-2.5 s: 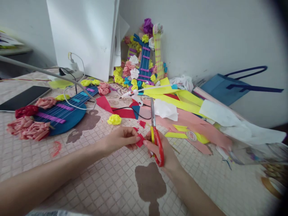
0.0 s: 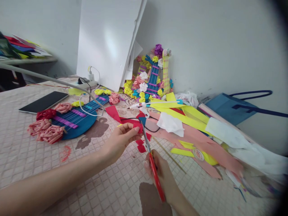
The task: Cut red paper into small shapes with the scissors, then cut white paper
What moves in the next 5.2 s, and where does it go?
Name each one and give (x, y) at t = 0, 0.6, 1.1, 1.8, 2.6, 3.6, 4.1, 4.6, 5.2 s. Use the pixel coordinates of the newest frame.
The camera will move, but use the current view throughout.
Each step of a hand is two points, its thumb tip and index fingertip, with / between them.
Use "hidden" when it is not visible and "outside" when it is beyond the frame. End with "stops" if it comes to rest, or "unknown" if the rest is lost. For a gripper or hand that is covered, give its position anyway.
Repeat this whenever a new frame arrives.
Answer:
red and yellow scissors: (150, 154) (151, 154) (151, 153) (151, 153) (152, 153) (152, 154) (152, 154) (158, 150) (166, 145)
red paper petal piece: (139, 128) (139, 128) (139, 128) (139, 127) (138, 126) (138, 128) (138, 128) (137, 128) (145, 144)
left hand: (141, 129)/(136, 131) (141, 129)/(136, 130) (139, 126)/(135, 129) (139, 125)/(135, 128) (139, 124)/(135, 127) (140, 126)/(135, 129) (140, 126)/(135, 128) (139, 126)/(134, 128) (147, 141)/(143, 143)

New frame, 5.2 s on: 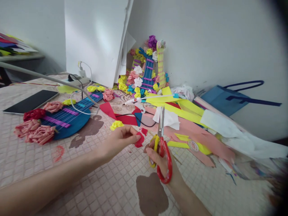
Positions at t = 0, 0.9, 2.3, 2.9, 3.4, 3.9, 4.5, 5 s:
red and yellow scissors: (161, 139) (160, 139) (143, 149) (143, 148) (143, 148) (147, 145) (163, 139) (152, 143)
red paper petal piece: (140, 139) (141, 136) (133, 123) (133, 123) (133, 123) (134, 124) (145, 142) (136, 130)
left hand: (142, 136)/(138, 138) (143, 136)/(138, 139) (134, 122)/(129, 127) (134, 122)/(129, 126) (134, 121)/(129, 126) (136, 124)/(131, 129) (149, 143)/(143, 146) (140, 129)/(134, 132)
right hand: (147, 149)/(150, 149) (149, 145)/(150, 154) (135, 156)/(140, 159) (134, 156)/(141, 160) (136, 154)/(141, 160) (141, 150)/(143, 157) (147, 147)/(151, 146) (146, 148)/(148, 156)

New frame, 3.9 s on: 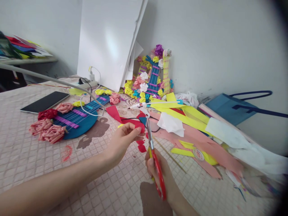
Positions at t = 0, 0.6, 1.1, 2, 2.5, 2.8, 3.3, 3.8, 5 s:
red and yellow scissors: (153, 150) (169, 145) (158, 149) (150, 154) (150, 154) (150, 153) (150, 153) (151, 153) (167, 144)
red paper petal piece: (141, 129) (151, 148) (143, 135) (138, 127) (138, 127) (138, 127) (138, 127) (139, 127) (150, 152)
left hand: (143, 129)/(138, 133) (155, 149)/(149, 151) (147, 134)/(141, 137) (141, 126)/(136, 130) (140, 126)/(136, 129) (140, 126)/(136, 130) (141, 126)/(135, 129) (142, 128)/(134, 129) (148, 150)/(154, 144)
right hand: (147, 155)/(148, 163) (153, 152)/(157, 152) (152, 154)/(153, 161) (142, 161)/(147, 165) (143, 161)/(147, 165) (142, 161)/(148, 165) (142, 162)/(148, 165) (145, 160)/(151, 166) (153, 156)/(156, 153)

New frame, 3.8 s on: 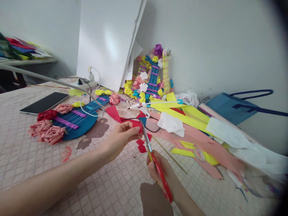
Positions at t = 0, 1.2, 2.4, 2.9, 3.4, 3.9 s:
red and yellow scissors: (151, 154) (167, 144) (160, 148) (152, 152) stops
red paper petal piece: (139, 128) (150, 152) (144, 136) (141, 128) stops
left hand: (141, 128)/(134, 130) (148, 151)/(154, 145) (146, 136)/(141, 139) (142, 128)/(136, 130) stops
right hand: (145, 161)/(151, 167) (153, 157)/(156, 154) (155, 151)/(153, 159) (146, 159)/(151, 166) unknown

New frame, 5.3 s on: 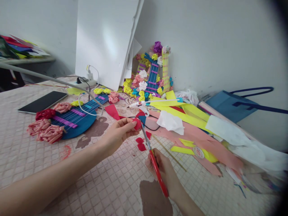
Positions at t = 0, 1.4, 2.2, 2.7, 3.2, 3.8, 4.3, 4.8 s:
red and yellow scissors: (150, 151) (166, 142) (153, 150) hidden hidden (152, 150) (153, 149) (156, 147)
red paper petal piece: (137, 124) (149, 150) (140, 130) (139, 128) (139, 127) (139, 126) (139, 126) (135, 125)
left hand: (138, 122)/(134, 125) (154, 152)/(149, 154) (142, 129)/(136, 131) (141, 127)/(134, 129) (141, 127)/(133, 129) (140, 126)/(133, 128) (140, 125)/(134, 127) (136, 123)/(131, 125)
right hand: (144, 158)/(151, 164) (153, 154)/(156, 151) (148, 156)/(150, 162) unknown

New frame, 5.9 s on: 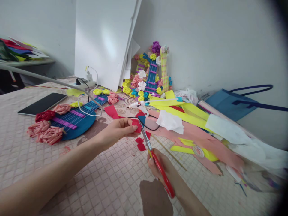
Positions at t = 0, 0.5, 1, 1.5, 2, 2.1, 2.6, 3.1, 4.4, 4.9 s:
red and yellow scissors: (151, 151) (151, 150) (162, 142) (165, 141) (167, 139) (169, 138) (172, 138) (169, 139) stops
red paper petal piece: (136, 127) (137, 126) (137, 139) (140, 141) (140, 141) (140, 141) hidden hidden hidden hidden
small red paper square: (149, 135) (149, 135) (149, 135) (149, 135) (149, 135) (151, 135) (160, 144) (158, 148) stops
left hand: (139, 127)/(133, 128) (139, 127)/(133, 128) (139, 138)/(134, 140) (138, 136)/(142, 132) (149, 132)/(145, 133) (149, 131)/(145, 133) (155, 140)/(150, 144) (149, 146)/(157, 148) (156, 150)/(153, 148) (154, 146)/(151, 147)
right hand: (146, 158)/(151, 164) (145, 158)/(154, 164) (159, 145)/(160, 154) (161, 143)/(161, 151) (165, 142)/(164, 150) (166, 141)/(165, 149) (157, 145)/(162, 145) (157, 149)/(162, 149) (156, 152)/(161, 149) (156, 148)/(159, 148)

